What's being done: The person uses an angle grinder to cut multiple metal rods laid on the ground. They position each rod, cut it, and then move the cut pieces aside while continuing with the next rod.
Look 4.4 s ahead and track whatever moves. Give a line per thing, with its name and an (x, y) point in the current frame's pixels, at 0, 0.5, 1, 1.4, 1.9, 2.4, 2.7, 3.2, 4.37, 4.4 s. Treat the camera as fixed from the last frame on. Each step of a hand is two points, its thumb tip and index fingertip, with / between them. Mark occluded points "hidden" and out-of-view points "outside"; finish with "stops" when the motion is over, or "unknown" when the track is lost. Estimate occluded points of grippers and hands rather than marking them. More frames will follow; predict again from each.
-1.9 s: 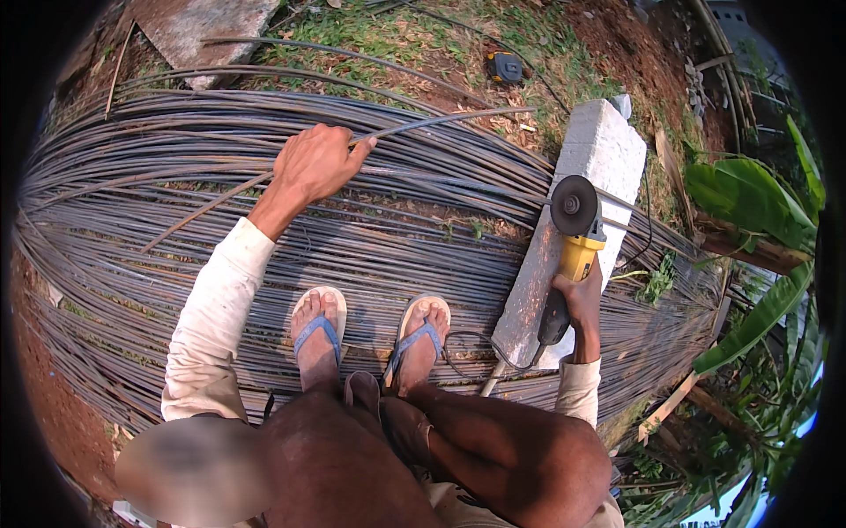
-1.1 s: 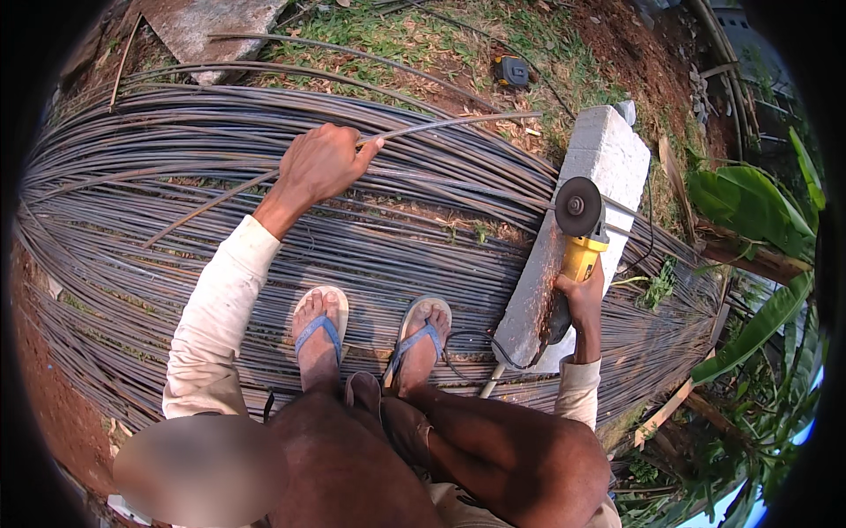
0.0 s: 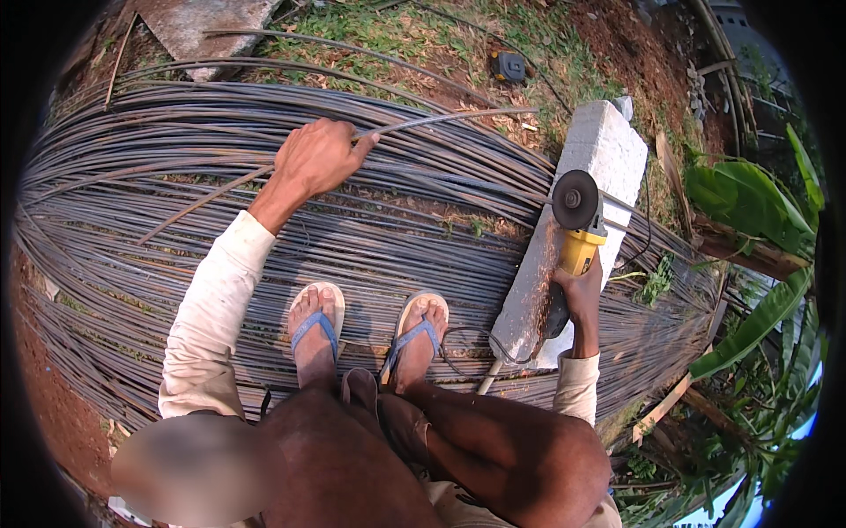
yellow angle grinder: (576, 252) (573, 261) (573, 269) (573, 265) (576, 255) (571, 274) (591, 283) (587, 295) (599, 303) (600, 303)
short steel rod: (332, 144) (332, 144) (332, 144) (331, 145) (331, 144) (333, 140) (339, 147) (313, 122) (307, 238) (311, 235)
left hand: (374, 136)/(341, 151) (375, 137)/(343, 153) (374, 137)/(339, 156) (373, 137)/(340, 153) (375, 136)/(339, 155) (376, 135)/(340, 150) (367, 150)/(315, 161) (353, 118)/(338, 116) (286, 257)/(285, 245) (286, 254)/(286, 242)
right hand: (555, 273)/(572, 245) (552, 281)/(569, 252) (550, 289)/(566, 259) (552, 284)/(568, 256) (554, 274)/(571, 246) (550, 292)/(567, 266) (568, 297)/(585, 276) (564, 304)/(583, 285) (579, 310)/(590, 299) (579, 311)/(589, 299)

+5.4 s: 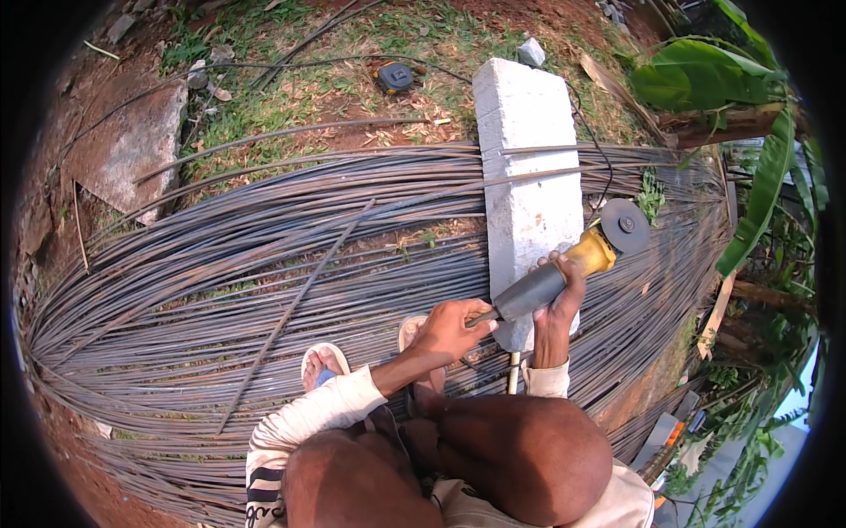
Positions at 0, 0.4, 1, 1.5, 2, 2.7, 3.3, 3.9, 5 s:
yellow angle grinder: (582, 257) (580, 277) (566, 283) stops
steel rod section: hidden hidden hidden (217, 268) (200, 279) (153, 294) (68, 342) (105, 343) (122, 355)
steel rod section: hidden (448, 192) (448, 192) (448, 192) (445, 192) (423, 185) (389, 177) (382, 134) (412, 153)
left hand: (498, 325)/(488, 309) (457, 313)/(455, 297) (241, 265)/(232, 255) (247, 269)/(233, 253) (225, 273)/(209, 272) (198, 277)/(174, 294) (154, 288)/(115, 306) (210, 257)/(180, 279) (260, 244)/(226, 220)
right hand: (564, 258)/(560, 251) (571, 287)/(568, 263) (556, 294)/(560, 278) (554, 300)/(562, 298) (535, 198)/(541, 181) (565, 161)/(574, 154) (568, 156)/(581, 155) (612, 119)/(612, 105) (489, 146)/(508, 136)

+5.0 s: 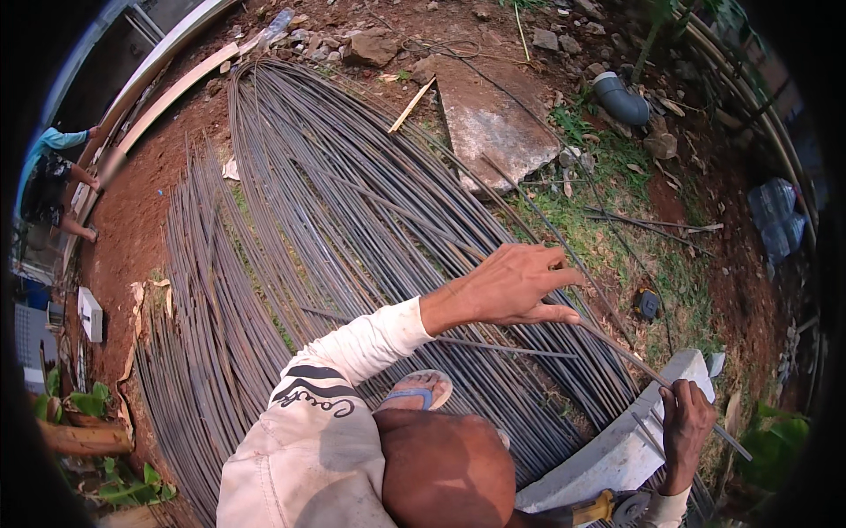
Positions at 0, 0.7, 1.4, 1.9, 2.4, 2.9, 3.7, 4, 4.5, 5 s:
steel rod section: (397, 211) (379, 199) (395, 198) (429, 195) (428, 34) (304, 37) (491, 233) (520, 237) (585, 250) (549, 222)
steel rod section: (634, 360) (625, 362) (640, 372) (642, 361) (753, 275) (746, 275) (468, 245) (498, 248) (578, 260) (525, 227)
left hand: (563, 315)/(555, 279) (386, 215)/(351, 203) (372, 209)/(329, 198) (376, 204)/(331, 205) (411, 75)/(406, 111) (298, 36)/(317, 72) (446, 166)/(466, 185) (506, 200)/(513, 206) (512, 232)/(513, 236) (542, 216)/(551, 201)
right hand: (664, 394)/(676, 397) (684, 399)/(703, 415) (707, 412)/(727, 427) (712, 412)/(725, 435) (746, 324)/(737, 358) (750, 338)/(744, 353) (499, 270)/(512, 264) (528, 275)/(539, 274) (599, 278)/(604, 283) (553, 243)/(558, 241)

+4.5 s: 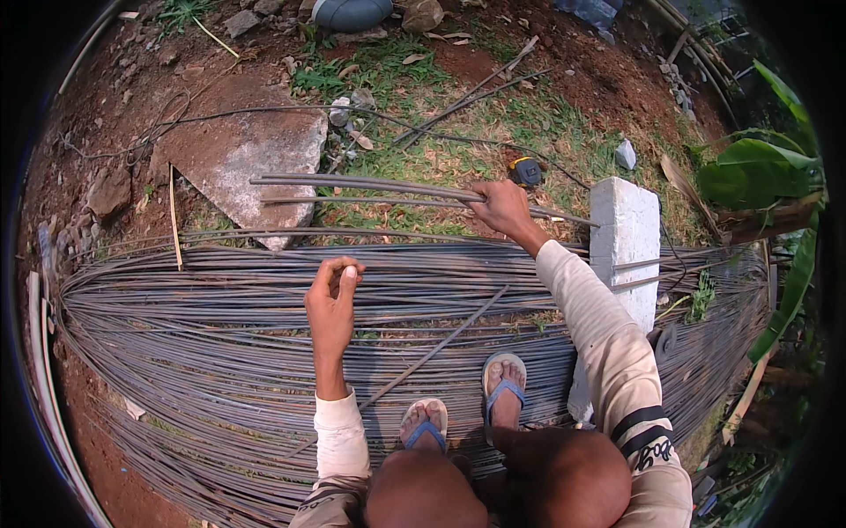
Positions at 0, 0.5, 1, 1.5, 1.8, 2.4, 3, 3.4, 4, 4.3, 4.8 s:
steel rod section: (430, 193) (370, 210) (363, 237) (355, 278) (346, 313) (321, 317) (339, 298) (302, 319) (312, 338) (319, 335) (279, 308)
steel rod section: (430, 187) (374, 204) (370, 232) (360, 272) (351, 308) (328, 310) (347, 292) (312, 313) (319, 330) (326, 327) (289, 304)
bunch of short steel rods: (463, 102) (463, 102) (463, 102) (463, 102) (453, 111) (457, 66) (529, 38) (441, 55) (362, 164) (378, 167) (387, 168)
black power cable: (492, 143) (492, 143) (487, 149) (529, 80) (484, 83) stops
left hand: (351, 266)/(355, 264) (362, 209)/(358, 188) (308, 266)/(289, 260) (308, 316)/(289, 317) (304, 355)/(286, 363) (299, 393)/(288, 410) (303, 381)/(290, 393) (288, 398)/(280, 413) (297, 404)/(291, 413) (299, 398)/(291, 408) (274, 395)/(269, 407)
right hand: (466, 203)/(474, 201) (395, 217)/(398, 207) (478, 148)/(476, 138) (521, 95)/(523, 79) (455, 124)/(442, 111) (451, 73)/(450, 64) (546, 6)/(528, 8) (428, 50)/(433, 68) (367, 177)/(372, 164) (400, 171)/(399, 150) (432, 212)/(434, 199)

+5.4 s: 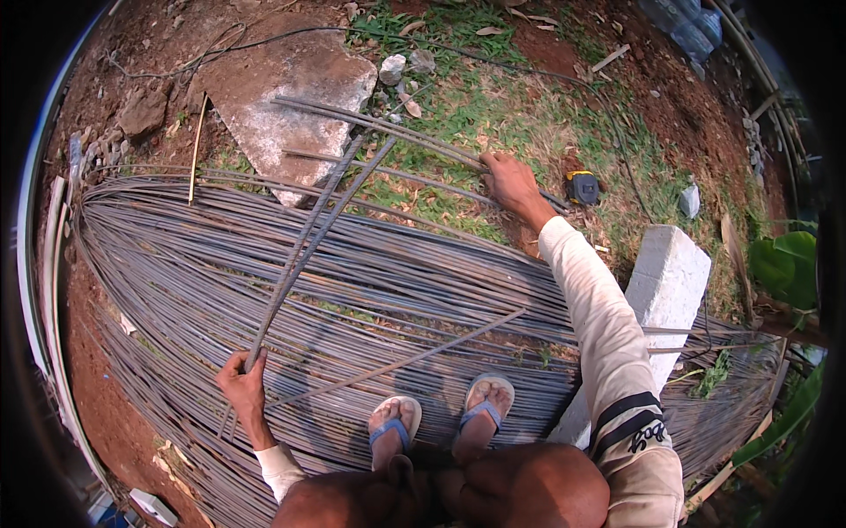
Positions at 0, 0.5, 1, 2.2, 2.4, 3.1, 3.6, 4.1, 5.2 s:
short steel rod: (399, 364) (399, 364) (399, 364) (399, 364) (399, 364) (399, 364) (399, 364) (407, 361) (394, 348)
steel rod section: (288, 267) (289, 267) (295, 280) (283, 257) (282, 257) (308, 246) (378, 361) (387, 358) (395, 349)
steel rod section: (299, 267) (299, 269) (306, 279) (320, 287) (321, 289) (395, 137) (408, 161) stops
left hand: (261, 352)/(254, 359) (260, 352)/(254, 359) (267, 352)/(258, 362) (263, 347)/(258, 346) (260, 343)/(255, 343) (258, 344)/(248, 360) (339, 387)/(330, 380) (353, 380)/(346, 375) (353, 362)/(342, 352)
right hand: (486, 175)/(486, 160) (479, 163)/(483, 156) (476, 157)/(484, 162) (448, 139)/(453, 125) (433, 161)/(434, 142) (474, 177)/(481, 174) (492, 179)/(495, 166) (372, 366)/(369, 348) (397, 357)/(414, 339)

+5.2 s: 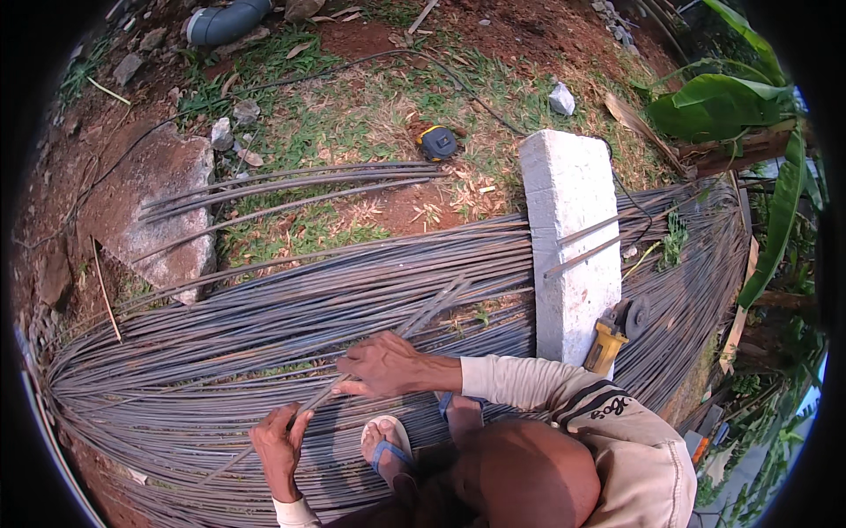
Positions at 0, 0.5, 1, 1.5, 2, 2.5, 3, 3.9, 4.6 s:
short steel rod: (346, 379) (274, 233) (264, 250) (273, 249) (293, 240) (304, 231) (307, 229) (299, 217) (348, 228)
steel rod section: (337, 381) (266, 243) (260, 257) (270, 256) (293, 243) (304, 234) (306, 232) (300, 221) (349, 233)
steel rod section: (284, 207) (284, 207) (267, 213) (279, 185) (292, 188) stops
left hand: (309, 411)/(296, 407) (304, 229)/(281, 227) (313, 241)/(291, 242) (313, 240)/(293, 234) (306, 235)/(286, 240) (305, 226)/(287, 229) (302, 229)/(283, 231) (294, 213)/(281, 215) (381, 184)/(363, 171)
right hand: (340, 388)/(349, 365) (333, 220)/(358, 218) (292, 208)/(270, 163) (287, 196)/(281, 168) (328, 223)/(334, 208) (341, 226)/(344, 211) (333, 239)/(339, 221) (382, 448)/(389, 437) (649, 330)/(653, 318)

